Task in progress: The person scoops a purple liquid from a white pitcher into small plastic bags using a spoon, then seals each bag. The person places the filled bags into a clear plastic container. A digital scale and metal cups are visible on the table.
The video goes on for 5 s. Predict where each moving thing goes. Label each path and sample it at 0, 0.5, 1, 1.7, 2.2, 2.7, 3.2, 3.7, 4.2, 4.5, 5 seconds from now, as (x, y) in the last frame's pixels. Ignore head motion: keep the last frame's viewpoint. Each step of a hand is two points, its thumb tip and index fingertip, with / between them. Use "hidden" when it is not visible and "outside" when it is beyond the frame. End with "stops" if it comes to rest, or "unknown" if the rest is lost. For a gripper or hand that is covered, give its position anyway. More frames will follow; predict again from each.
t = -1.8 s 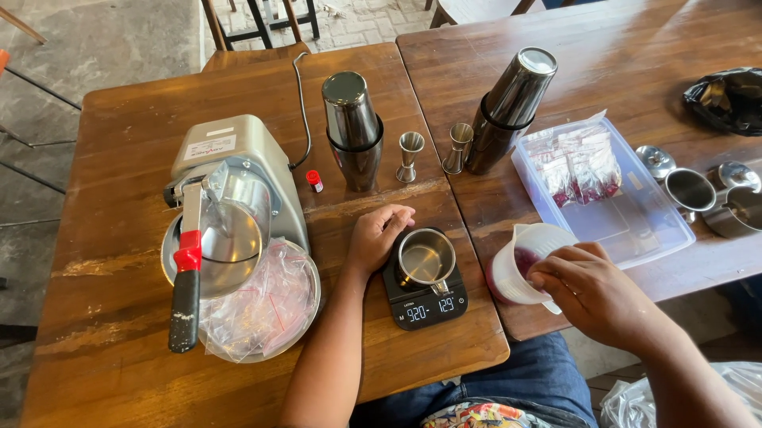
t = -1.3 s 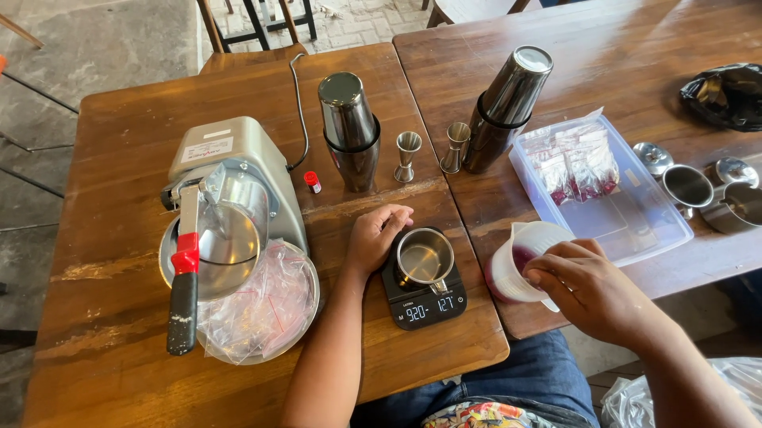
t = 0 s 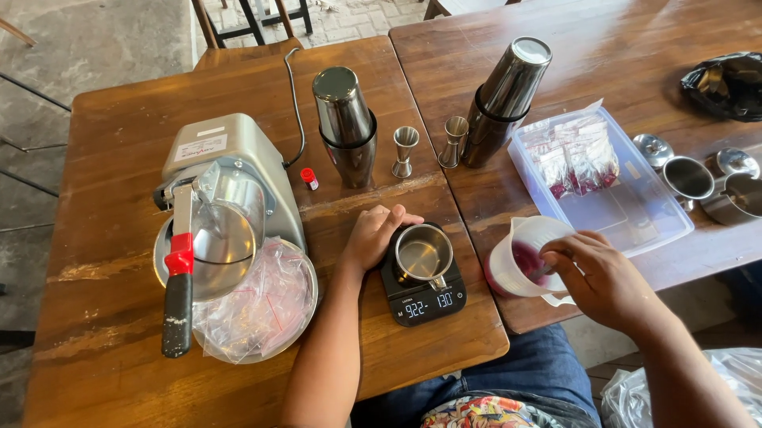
metal spoon: (545, 266) (537, 260) (539, 269) (528, 247) (525, 250) (539, 254) (553, 258) (566, 262) (544, 252) (532, 246) (549, 252)
left hand: (398, 208)/(423, 224) (399, 208)/(420, 231) (403, 213)/(421, 232) (402, 208)/(420, 219) (404, 208)/(415, 222) (401, 210)/(414, 213) stops
right hand: (548, 257)/(543, 262) (547, 241)/(540, 249) (544, 257)/(543, 263) (543, 243)/(531, 247) (537, 252)/(528, 253) (539, 249)/(537, 247) (544, 259)/(541, 261) (547, 261)/(543, 261) (542, 263)/(535, 265) (543, 248)/(539, 247) (548, 255)/(543, 252)

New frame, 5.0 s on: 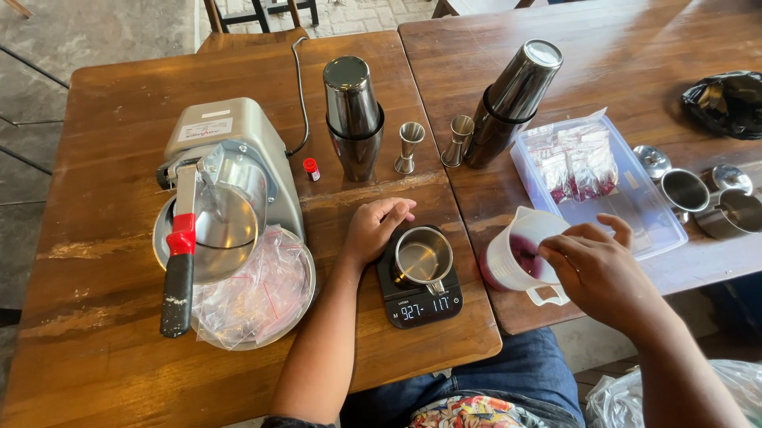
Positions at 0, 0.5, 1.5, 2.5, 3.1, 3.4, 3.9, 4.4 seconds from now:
white translucent plastic pitcher: (522, 251) (522, 251) (522, 251) (522, 251) (522, 251) (524, 256) (515, 237) (500, 244)
metal spoon: (548, 255) (566, 262) hidden hidden (551, 277) (548, 277) (551, 241) (531, 236)
right hand: (547, 257)/(541, 255) (547, 259)/(542, 259) (543, 264)/(542, 266) (534, 257)/(525, 253) (568, 280)/(551, 261) (568, 272)/(545, 263) (556, 232)/(548, 243) (530, 230)/(536, 239)

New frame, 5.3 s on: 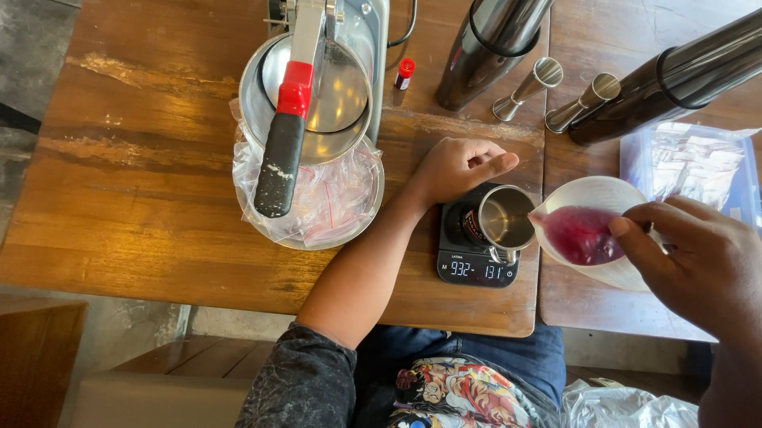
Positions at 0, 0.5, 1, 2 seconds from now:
white translucent plastic pitcher: (594, 229) (595, 232) (628, 239) (617, 238)
metal spoon: (643, 228) (644, 230) (646, 252) (648, 273)
left hand: (513, 162)/(508, 166) (512, 161)/(507, 166) (504, 134)/(520, 133) (314, 211)/(322, 186)
right hand: (617, 222)/(621, 226) (617, 224)/(620, 228) (684, 255)/(665, 267) (632, 278)/(672, 253)

